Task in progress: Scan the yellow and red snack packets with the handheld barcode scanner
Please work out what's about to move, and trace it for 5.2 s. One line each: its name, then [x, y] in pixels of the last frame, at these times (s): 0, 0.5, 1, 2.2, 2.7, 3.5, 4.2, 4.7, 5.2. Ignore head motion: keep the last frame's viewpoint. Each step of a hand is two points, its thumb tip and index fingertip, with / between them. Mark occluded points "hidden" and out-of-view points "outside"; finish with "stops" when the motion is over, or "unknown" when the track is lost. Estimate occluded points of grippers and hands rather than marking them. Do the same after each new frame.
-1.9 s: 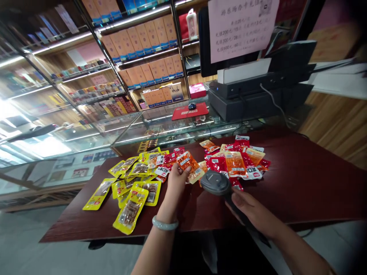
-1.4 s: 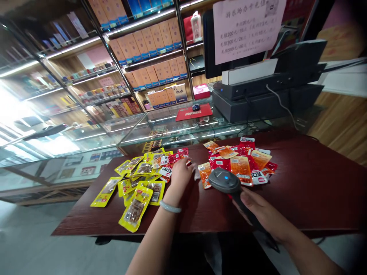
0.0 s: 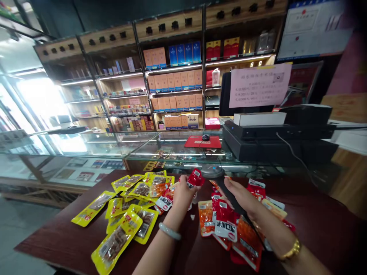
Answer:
black handheld barcode scanner: [216, 174] [214, 179] [210, 188] [212, 185] [212, 184] [214, 183] [214, 183] stops
red and white snack packet: [195, 180] [199, 185] [200, 195] hidden hidden hidden hidden hidden hidden
red and white snack packet: hidden [185, 180] [184, 189] [200, 190] [203, 194] hidden hidden hidden hidden
red and white snack packet: hidden hidden hidden [183, 184] [186, 188] [192, 187] [207, 204] stops
red and white snack packet: hidden hidden hidden hidden [186, 209] [186, 209] [186, 209] [194, 207] [197, 200]
left hand: [196, 187]/[188, 180] [202, 192]/[197, 183] [183, 192]/[178, 181] [203, 188]/[193, 175] [195, 194]/[189, 190] [185, 185]/[184, 184] [187, 194]/[185, 186] [198, 203]/[187, 193] [199, 202]/[190, 194]
right hand: [224, 177]/[223, 190] [223, 186]/[225, 199] [218, 193]/[221, 206] [221, 190]/[223, 203] [221, 190]/[223, 202] [222, 188]/[224, 200] [222, 188]/[223, 199] [219, 192]/[224, 206] [220, 190]/[224, 203]

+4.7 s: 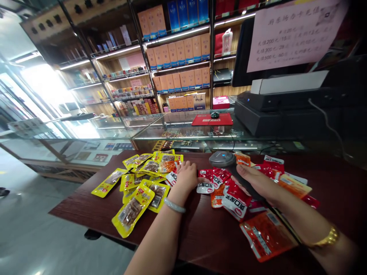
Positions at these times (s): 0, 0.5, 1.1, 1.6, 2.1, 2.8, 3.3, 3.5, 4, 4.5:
red and white snack packet: [205, 182] [208, 175] [214, 175] [218, 179] stops
red and white snack packet: [173, 176] [173, 176] [173, 176] [185, 171] [193, 164] [190, 167] [205, 170] [206, 170] hidden hidden
small orange snack packet: hidden hidden hidden hidden hidden hidden [171, 165] [171, 165] [171, 165] [185, 165]
left hand: [208, 178]/[196, 169] [209, 177]/[199, 170] [211, 172]/[205, 165] [186, 177]/[177, 168] [191, 157]/[190, 159] [187, 153]/[196, 160] [210, 168]/[210, 164] [211, 170]/[209, 165] [201, 163]/[203, 163] [185, 165]/[178, 164]

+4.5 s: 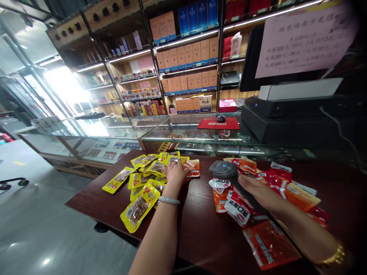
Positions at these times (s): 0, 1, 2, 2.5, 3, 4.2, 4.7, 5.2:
black handheld barcode scanner: [225, 171] [222, 177] [228, 169] [234, 162] [232, 163] [227, 169] [236, 165] [263, 172]
small orange snack packet: [190, 167] [201, 167] [227, 191] [227, 191] [227, 191] [227, 191] hidden hidden
small orange snack packet: hidden hidden [206, 165] [208, 164] [233, 182] hidden hidden hidden
small orange snack packet: [179, 178] [179, 178] [179, 178] [179, 178] [179, 178] [203, 170] [231, 191] hidden
left hand: [190, 168]/[183, 166] [195, 159]/[193, 163] [204, 176]/[198, 161] [204, 173]/[202, 171] [218, 176]/[212, 163] [205, 176]/[197, 169] [235, 201]/[218, 167] [267, 234]/[241, 180]
right hand: [237, 177]/[240, 191] [234, 181]/[236, 195] [240, 173]/[240, 186] [244, 168]/[243, 181] [244, 170]/[242, 182] [239, 173]/[240, 187] [250, 169]/[248, 183] [284, 181]/[277, 196]

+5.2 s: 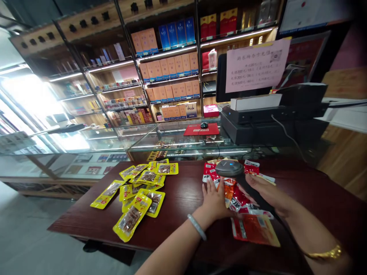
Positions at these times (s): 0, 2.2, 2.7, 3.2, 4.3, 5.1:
black handheld barcode scanner: [231, 170] hidden hidden [178, 167] [192, 163] [186, 174]
yellow snack packet: [167, 168] [167, 168] [167, 168] [167, 168] [174, 158] [184, 174]

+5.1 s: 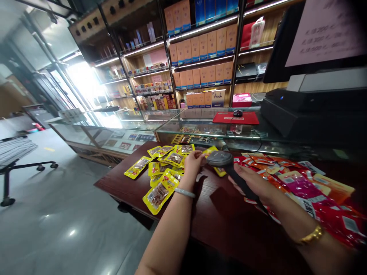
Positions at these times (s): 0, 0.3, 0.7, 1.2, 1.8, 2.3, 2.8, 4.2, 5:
black handheld barcode scanner: [221, 160] [219, 162] [222, 160] [225, 157] [227, 155] [227, 155] [232, 152] [234, 161] [212, 198]
yellow snack packet: [215, 160] [218, 162] [222, 165] [228, 169] [228, 169] [228, 169] hidden hidden hidden
yellow snack packet: [177, 160] [181, 160] [203, 169] [237, 184] stops
yellow snack packet: hidden hidden hidden [208, 159] [212, 156] [211, 153] [216, 153] [219, 165] [219, 165]
yellow snack packet: [185, 149] [185, 149] [185, 149] [185, 149] [185, 149] [185, 149] [185, 149] [217, 154] [236, 162]
large yellow snack packet: [160, 192] [160, 192] [160, 192] [160, 192] [160, 192] [160, 192] [160, 192] [160, 192] [180, 178]
left hand: [203, 153]/[201, 153] [194, 165]/[186, 155] [205, 165]/[198, 156] [206, 167]/[197, 158] [210, 164]/[200, 158] [209, 164]/[202, 158] [213, 156]/[206, 145] [212, 164]/[205, 154] [173, 179]/[170, 180]
right hand: [231, 163]/[230, 174] [230, 164]/[228, 175] [233, 162]/[228, 172] [235, 159]/[235, 172] [238, 157]/[235, 170] [238, 157]/[234, 169] [242, 154]/[241, 169] [246, 168]/[243, 183] [226, 210]/[216, 212]

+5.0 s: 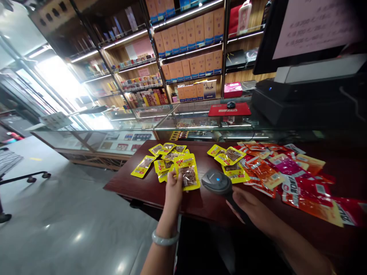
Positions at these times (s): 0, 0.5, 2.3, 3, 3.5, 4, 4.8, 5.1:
black handheld barcode scanner: [218, 184] [230, 181] [225, 175] [223, 175] [227, 168] [228, 167] [223, 172] [222, 171]
large yellow snack packet: [188, 172] [207, 162] [256, 176] stops
yellow snack packet: hidden [183, 175] [178, 162] [182, 162] [202, 162] [238, 158] stops
left hand: [181, 173]/[178, 174] [203, 163]/[201, 161] [184, 162]/[180, 162] [184, 172]/[184, 173] [197, 176]/[201, 178] [205, 167]/[204, 159] [189, 169]/[191, 159] [191, 173]/[196, 164]
right hand: [231, 192]/[222, 195] [244, 188]/[232, 187] [238, 181]/[236, 196] [236, 182]/[235, 196] [239, 175]/[233, 187] [239, 175]/[237, 188] [234, 178]/[233, 191] [235, 176]/[230, 188]

